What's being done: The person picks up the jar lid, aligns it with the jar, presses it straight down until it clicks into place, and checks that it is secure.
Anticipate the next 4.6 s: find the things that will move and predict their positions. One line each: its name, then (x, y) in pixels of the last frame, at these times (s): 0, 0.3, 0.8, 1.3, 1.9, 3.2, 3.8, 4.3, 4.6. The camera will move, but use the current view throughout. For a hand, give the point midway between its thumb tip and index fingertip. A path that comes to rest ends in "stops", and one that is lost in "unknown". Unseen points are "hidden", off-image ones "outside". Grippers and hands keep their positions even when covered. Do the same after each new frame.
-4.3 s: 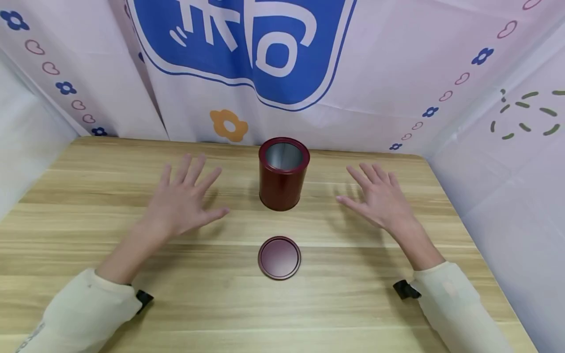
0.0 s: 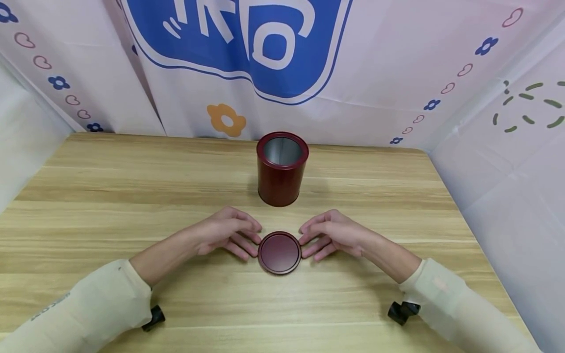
round dark red metal lid: (279, 253) (279, 250) (278, 244) (279, 239) (281, 231) (285, 220) (285, 215) (286, 210) (287, 205)
left hand: (251, 229) (250, 229) (252, 227) (256, 227) (254, 219) (258, 208) (260, 203) (261, 196) (263, 193)
right hand: (295, 232) (294, 230) (294, 225) (294, 220) (293, 214) (292, 208) (293, 204) (293, 200) (295, 196)

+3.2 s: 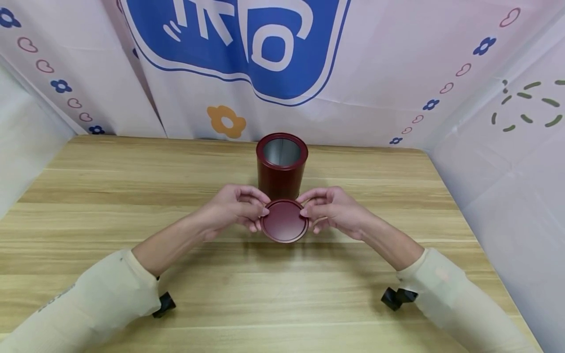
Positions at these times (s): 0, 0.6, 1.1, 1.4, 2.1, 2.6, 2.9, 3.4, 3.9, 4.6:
round dark red metal lid: (284, 221) (284, 215) (286, 210) (287, 206) (289, 199) (289, 193) (288, 190) (286, 186) (287, 179) (285, 168)
left hand: (258, 209) (260, 204) (261, 197) (262, 194) (266, 186) (264, 181) (263, 179) (261, 174) (262, 169) (260, 158)
right hand: (292, 208) (292, 204) (293, 200) (294, 196) (297, 188) (298, 183) (297, 180) (295, 174) (295, 167) (295, 158)

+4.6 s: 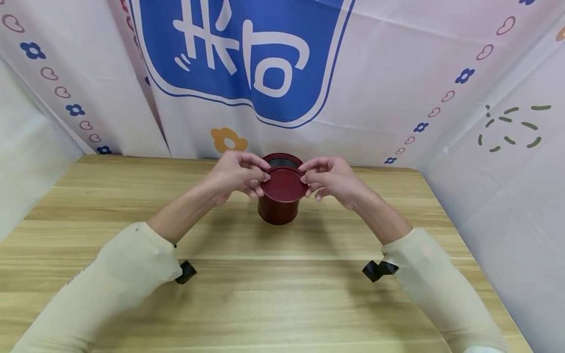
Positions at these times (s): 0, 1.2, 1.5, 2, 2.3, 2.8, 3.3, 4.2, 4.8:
round dark red metal lid: (284, 184) (284, 172) stops
left hand: (261, 175) (262, 163) stops
right hand: (294, 174) (291, 163) (290, 162) (289, 160) (289, 159) (288, 159) stops

